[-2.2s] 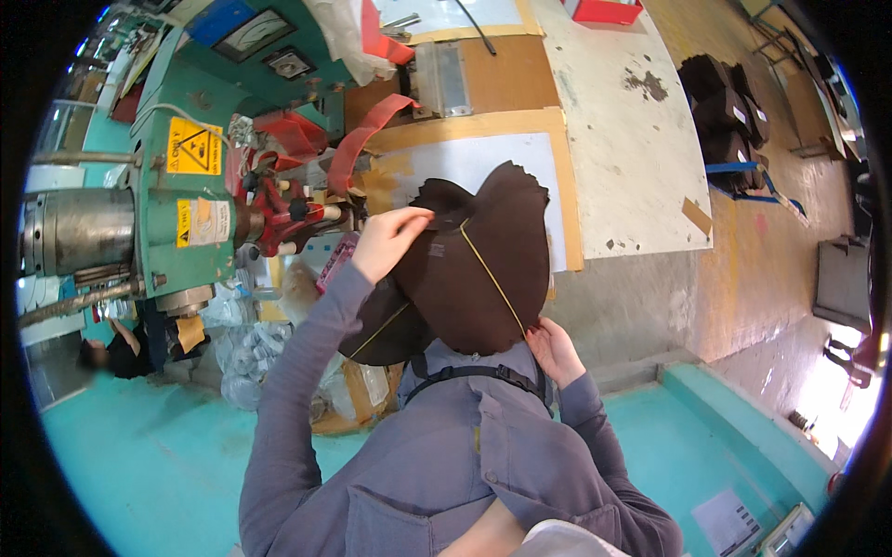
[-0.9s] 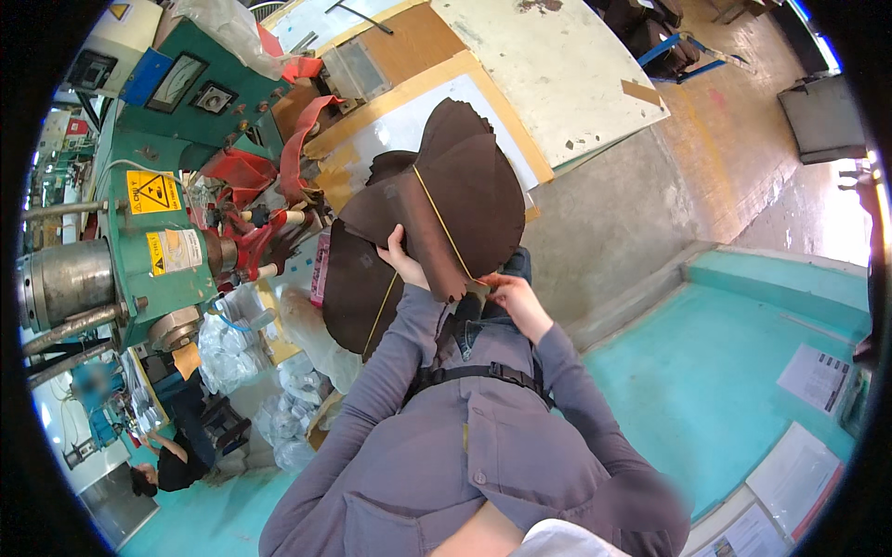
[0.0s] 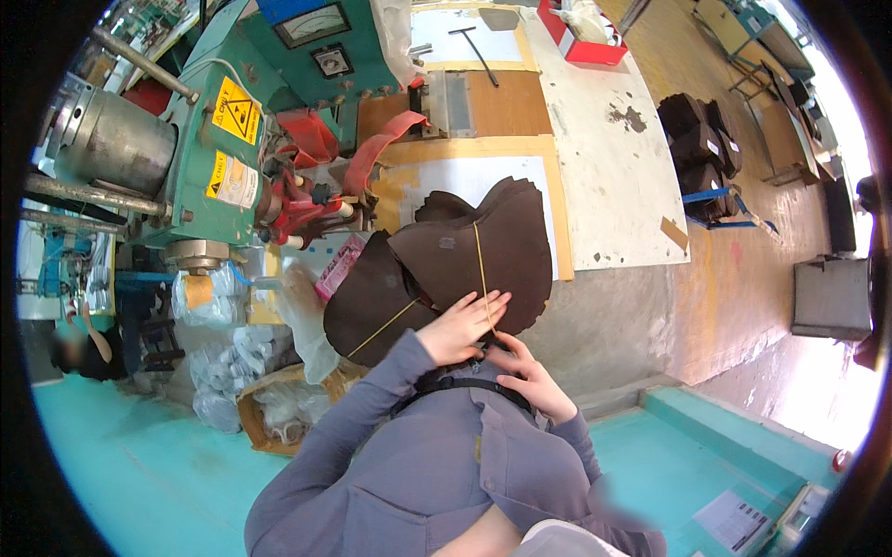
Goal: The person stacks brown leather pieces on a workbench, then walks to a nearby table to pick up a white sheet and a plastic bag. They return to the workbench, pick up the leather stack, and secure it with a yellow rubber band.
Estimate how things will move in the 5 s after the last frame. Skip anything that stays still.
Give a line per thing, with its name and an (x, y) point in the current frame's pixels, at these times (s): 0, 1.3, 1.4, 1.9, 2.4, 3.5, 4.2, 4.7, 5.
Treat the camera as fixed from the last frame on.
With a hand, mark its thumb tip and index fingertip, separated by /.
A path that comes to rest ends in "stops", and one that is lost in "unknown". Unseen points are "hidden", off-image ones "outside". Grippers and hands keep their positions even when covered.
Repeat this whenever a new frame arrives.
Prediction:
banded stack of brown leather pieces: (481, 262) (537, 260) (521, 257) (387, 350) (313, 418) (410, 317) (399, 315) (385, 323) (386, 321)
left hand: (482, 345)/(500, 310) (486, 311)/(448, 254) (447, 313)/(420, 262) (307, 397)/(314, 392) (329, 417)/(335, 415) (337, 352)/(366, 357) (332, 340)/(352, 327) (325, 353)/(341, 339) (340, 372)/(346, 358)
right hand: (505, 378)/(496, 351) (623, 244)/(585, 236) (619, 252)/(578, 239) (507, 419)/(464, 348) (398, 479)/(368, 392) (488, 274)/(478, 284) (415, 293)/(421, 298) (415, 300)/(419, 301) (467, 269)/(462, 266)

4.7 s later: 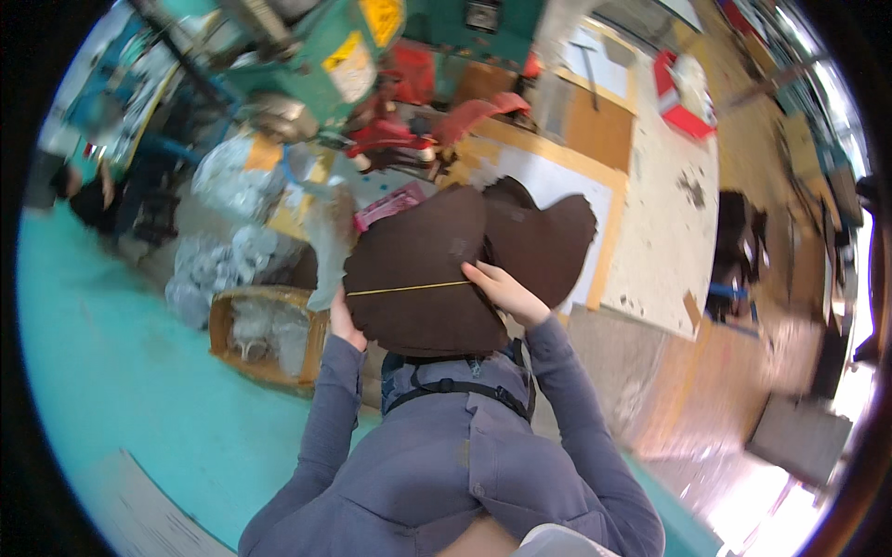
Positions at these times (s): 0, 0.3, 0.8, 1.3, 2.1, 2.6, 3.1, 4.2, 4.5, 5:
bunch of yellow rubber bands: hidden hidden hidden hidden hidden (332, 265) (474, 256) (552, 280) (514, 285) (395, 288)
left hand: (342, 282)/(362, 275) (348, 306)/(358, 295) (388, 334)/(398, 325) (319, 314)/(321, 306) (410, 226)/(412, 218) (330, 266)/(332, 263) (460, 256)/(457, 245) (530, 286)/(519, 276) (488, 292)/(476, 284) (374, 286)/(369, 278)
right hand: (466, 265)/(461, 269) (517, 259)/(510, 255) (515, 211)/(513, 200) (539, 210)/(530, 204) (526, 277)/(521, 271) (532, 273)/(526, 267) (488, 259)/(481, 253) (570, 270)/(558, 266) (539, 276)/(528, 268) (398, 287)/(388, 275)

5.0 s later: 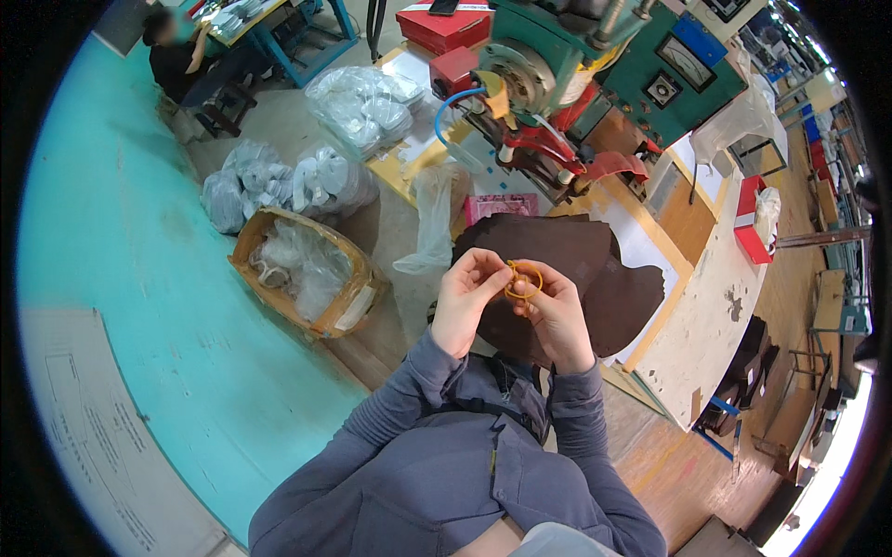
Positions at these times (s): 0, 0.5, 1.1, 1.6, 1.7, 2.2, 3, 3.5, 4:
loose stack of brown leather pieces: (624, 299) (624, 299) (624, 299) (624, 299) (624, 299) (624, 299) (619, 304) (585, 298) (597, 310)
bunch of yellow rubber bands: (523, 281) (499, 270) (471, 258) (525, 258) stops
single yellow rubber band: hidden hidden (496, 267) (529, 278) (506, 272) (503, 300) hidden hidden hidden
left hand: (506, 272)/(500, 262) (484, 264)/(487, 254) (452, 245)/(457, 238) (472, 266)/(479, 238) (496, 288)/(503, 248) (501, 309)/(525, 288) (565, 412)/(578, 409) (572, 332)/(548, 343) (554, 332)/(566, 325)
right hand: (527, 282)/(516, 267) (516, 276)/(506, 268) (513, 273)/(515, 262) (535, 281)/(534, 271) (514, 286)/(515, 274) (515, 315)/(507, 304) (663, 299)/(669, 278) (603, 234)/(611, 251) (630, 296)/(613, 255)

